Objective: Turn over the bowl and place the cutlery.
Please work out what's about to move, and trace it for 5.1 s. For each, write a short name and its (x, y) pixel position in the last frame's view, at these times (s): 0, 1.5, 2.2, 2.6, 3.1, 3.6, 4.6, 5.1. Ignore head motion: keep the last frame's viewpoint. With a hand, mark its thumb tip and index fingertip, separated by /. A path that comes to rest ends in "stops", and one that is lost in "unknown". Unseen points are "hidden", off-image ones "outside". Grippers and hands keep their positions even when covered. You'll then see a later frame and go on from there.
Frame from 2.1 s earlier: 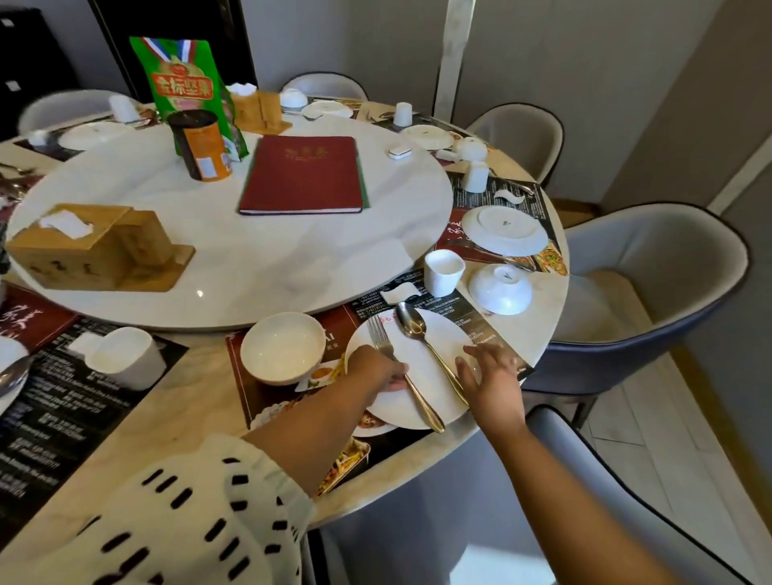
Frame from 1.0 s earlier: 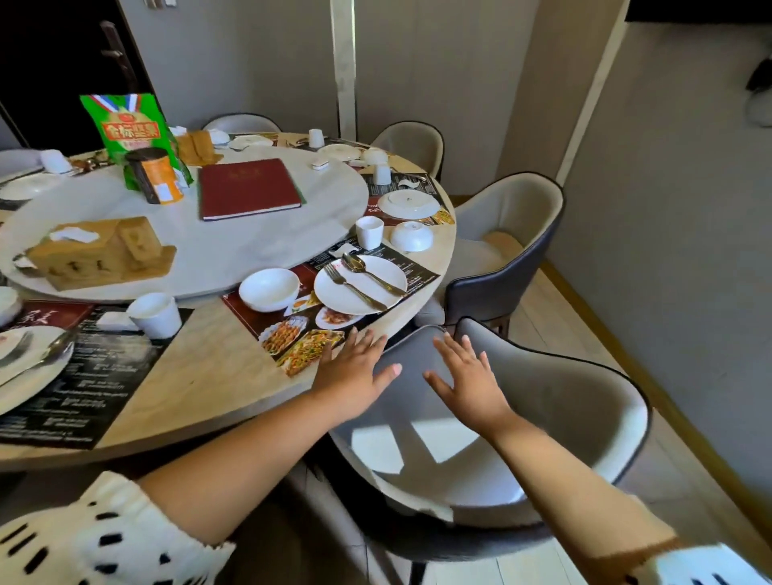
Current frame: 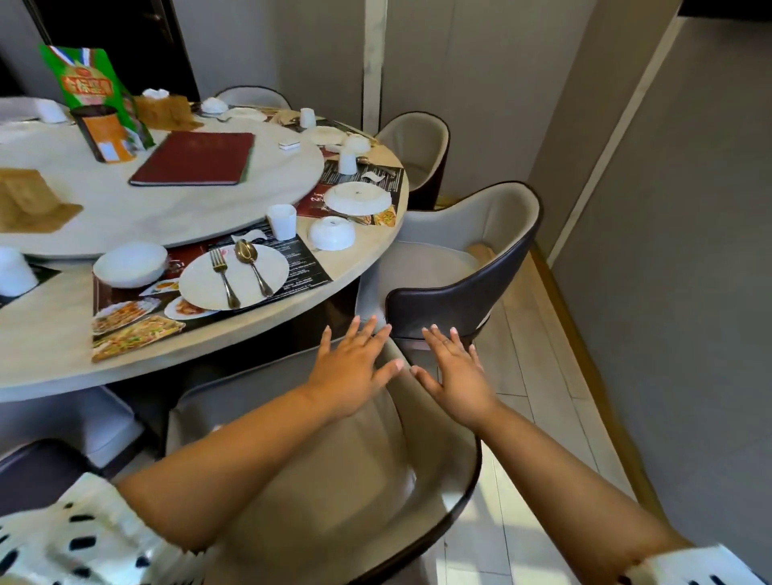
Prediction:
small white bowl: (332, 233) (332, 233) (338, 220) (347, 183) (342, 206) (344, 199) (380, 140) (380, 140)
left hand: (402, 357)/(391, 319) (377, 211)/(349, 206) (330, 207)/(312, 223) (323, 183)/(314, 202) (315, 213)/(304, 234) (320, 213)/(308, 235) (336, 189)/(325, 198) (335, 185)/(325, 199)
right hand: (412, 364)/(423, 323) (394, 222)/(378, 201) (354, 244)/(312, 218) (338, 182)/(330, 199) (321, 204)/(318, 220) (319, 209)/(321, 225) (380, 196)/(356, 185) (379, 198)/(359, 180)

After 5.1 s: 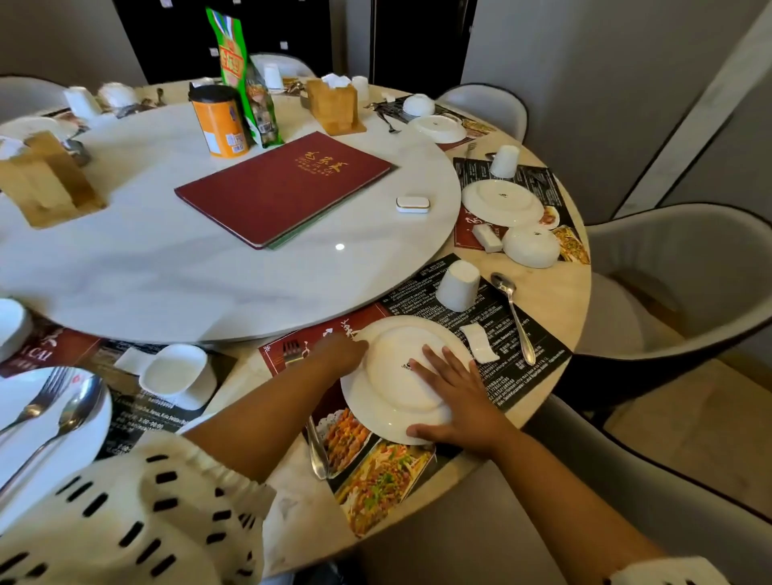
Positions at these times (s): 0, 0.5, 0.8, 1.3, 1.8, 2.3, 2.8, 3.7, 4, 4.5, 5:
small white bowl: (243, 481) (243, 481) (243, 481) (243, 481) (243, 481) (243, 481) (243, 481) (243, 481) (243, 481) (243, 481) (193, 497)
white plate with red logo: (407, 378) (398, 364) (420, 331) (406, 383) (415, 379) (421, 375) stops
silver fork: (308, 416) (308, 416) (308, 416) (308, 416) (308, 416) (311, 419) (309, 415) (405, 384) (409, 388) (403, 384) (403, 384)
silver spoon: (514, 315) (514, 315) (514, 315) (514, 315) (514, 315) (512, 302) (466, 315) (431, 354) (435, 358) (439, 365) (439, 365)
left hand: (364, 338)/(349, 343) (349, 323)/(353, 323) (353, 289)/(370, 307) (351, 353)/(344, 337) (365, 354)/(353, 339) (327, 346)/(315, 341) (319, 379)/(296, 379) (397, 374)/(399, 384) (404, 379)/(404, 383) (273, 383)/(265, 370) (136, 472)/(124, 430)
right hand: (408, 429)/(410, 357) (410, 415)/(413, 358) (480, 309)/(460, 293) (463, 365)/(471, 379) (465, 359)/(490, 376) (511, 311)/(519, 313) (476, 329)/(469, 330) (452, 360)/(450, 348) (461, 374)/(458, 361) (349, 391)/(340, 376) (267, 454)/(278, 438)

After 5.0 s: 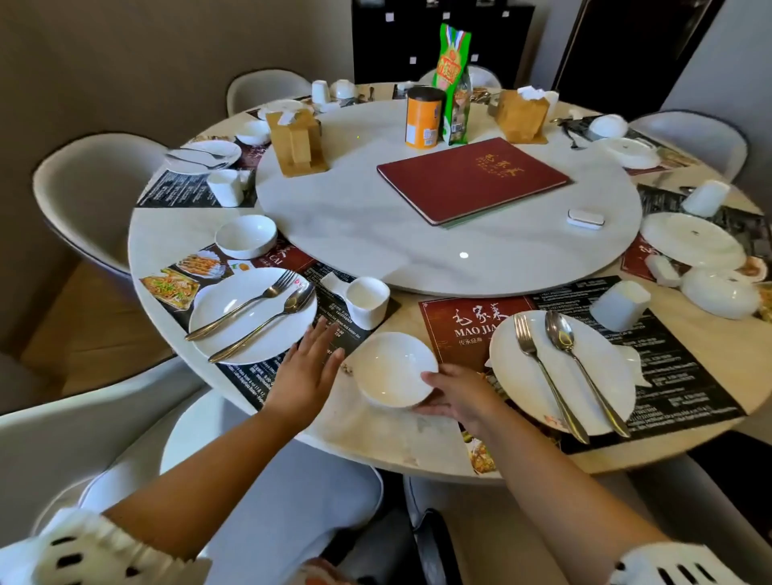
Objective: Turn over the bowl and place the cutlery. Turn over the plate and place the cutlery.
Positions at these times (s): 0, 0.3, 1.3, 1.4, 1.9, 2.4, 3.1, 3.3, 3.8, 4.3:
small white bowl: (393, 369) (437, 327) (453, 325) stops
small white cup: (620, 305) (620, 305) (620, 305) (620, 305) (618, 304) (671, 304) (696, 322) (702, 323) (689, 311) (660, 287)
white ceramic chopstick rest: (632, 364) (632, 364) (632, 364) (632, 364) (632, 364) (632, 364) (632, 337) (639, 333) (616, 311) (621, 316)
left hand: (342, 347)/(334, 319) (349, 377)/(353, 338) (424, 384)/(431, 330) (463, 376)/(464, 328) (594, 313)/(592, 300) (645, 345)/(653, 345) (634, 343)/(663, 337) (650, 336)/(669, 329) (606, 313)/(609, 300) (618, 319)/(617, 308)
right hand: (421, 377)/(424, 373) (450, 346)/(457, 348) (483, 329)/(489, 339) (522, 335)/(515, 341) (624, 296)/(662, 279) (668, 284)/(690, 297) (697, 299)/(711, 313) (703, 302)/(717, 314) (688, 297)/(724, 302) (643, 282)/(691, 280)

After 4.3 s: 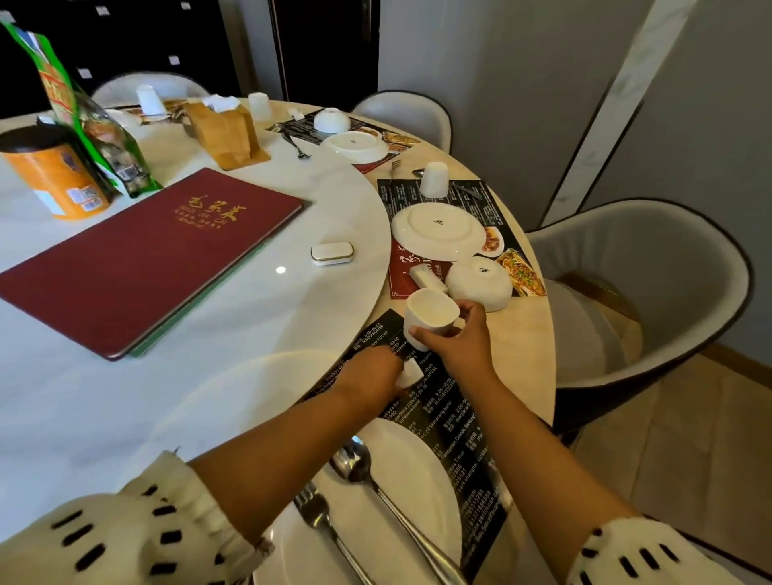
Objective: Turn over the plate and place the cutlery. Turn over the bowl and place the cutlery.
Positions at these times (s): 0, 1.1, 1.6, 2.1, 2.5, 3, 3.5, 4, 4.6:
small white cup: (429, 318) (405, 328) stops
white ceramic chopstick rest: (409, 373) (371, 372) stops
left hand: (406, 384)/(402, 362) (360, 422)/(343, 370) outside unknown
right hand: (411, 329)/(452, 301) (409, 374)/(439, 310) outside unknown

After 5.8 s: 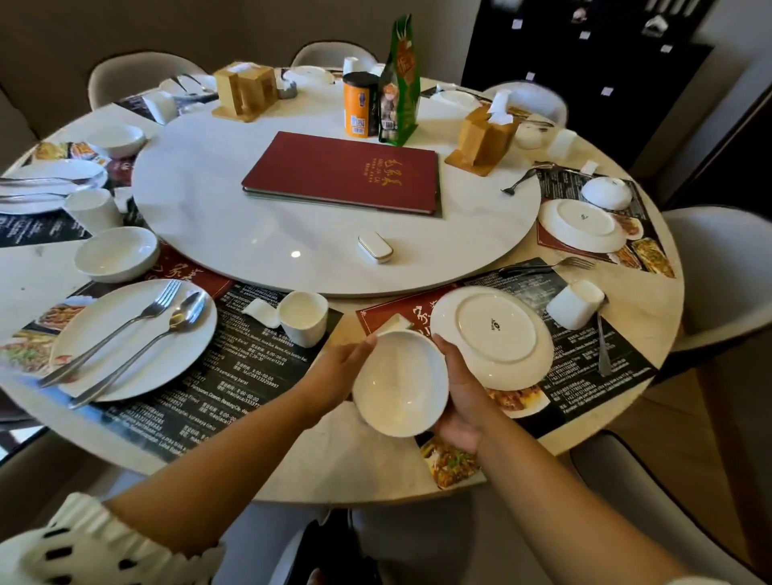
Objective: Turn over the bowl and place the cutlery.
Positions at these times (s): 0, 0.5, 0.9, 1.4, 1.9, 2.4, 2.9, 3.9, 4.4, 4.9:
small white bowl: (401, 382) (381, 410) stops
white ceramic chopstick rest: (392, 324) (392, 324) (392, 324) (401, 313) (389, 336) stops
white plate with red logo: (492, 337) (492, 337) (492, 337) (492, 337) (492, 337) (489, 334) (487, 337) (524, 303) (505, 359) (504, 362)
left hand: (375, 334)/(383, 344) (354, 368)/(355, 366) (374, 355)/(360, 349) (411, 322)/(398, 303) (389, 346)/(381, 323) (449, 303)/(441, 308) (456, 296)/(444, 305) (476, 248)/(494, 278) (467, 313)/(465, 311) (468, 311)/(462, 314)
right hand: (427, 336)/(405, 349) (416, 373)/(406, 365) (415, 367)/(398, 364) (467, 359)/(479, 334) (466, 367)/(484, 333) (482, 349)/(497, 319) (491, 337)/(507, 306) (585, 278)/(571, 272) (564, 334)/(569, 338) (554, 336)/(568, 347)

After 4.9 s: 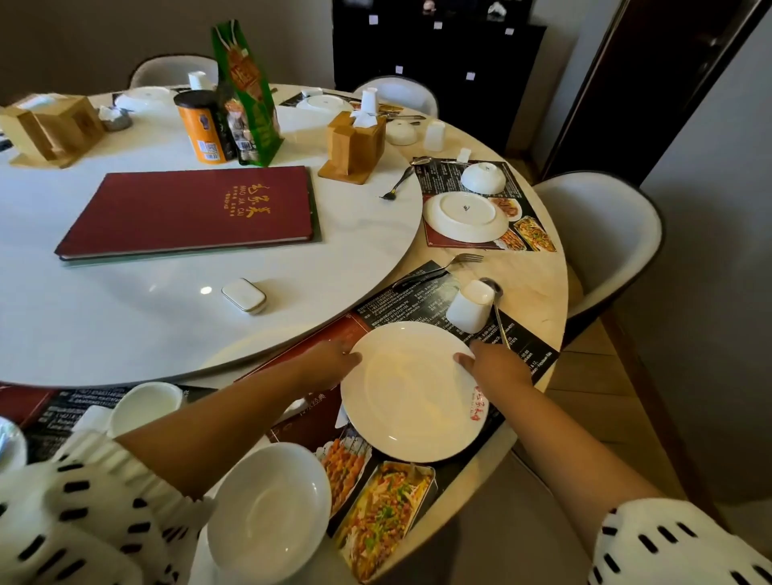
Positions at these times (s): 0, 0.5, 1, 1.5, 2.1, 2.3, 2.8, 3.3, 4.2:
silver fork: (440, 270) (440, 270) (440, 270) (449, 263) (422, 256) (396, 266) (360, 342) (418, 397) (419, 401)
silver spoon: (498, 314) (498, 314) (507, 310) (503, 286) (531, 280) (505, 285) (435, 362) (447, 373) (436, 362)
left hand: (360, 351)/(358, 351) (293, 387)/(285, 365) (392, 296)/(382, 277) (432, 271)/(425, 263) (418, 270)/(413, 261) (400, 287)/(395, 266) (365, 348)/(364, 344) (425, 401)/(424, 405) (297, 414)/(280, 376)
right hand: (457, 348)/(475, 354) (439, 363)/(450, 346) (507, 321)/(514, 319) (495, 318)/(504, 323) (527, 312)/(523, 317) (501, 317)/(496, 315) (447, 368)/(440, 374) (482, 385)/(487, 363) (451, 343)/(455, 324)

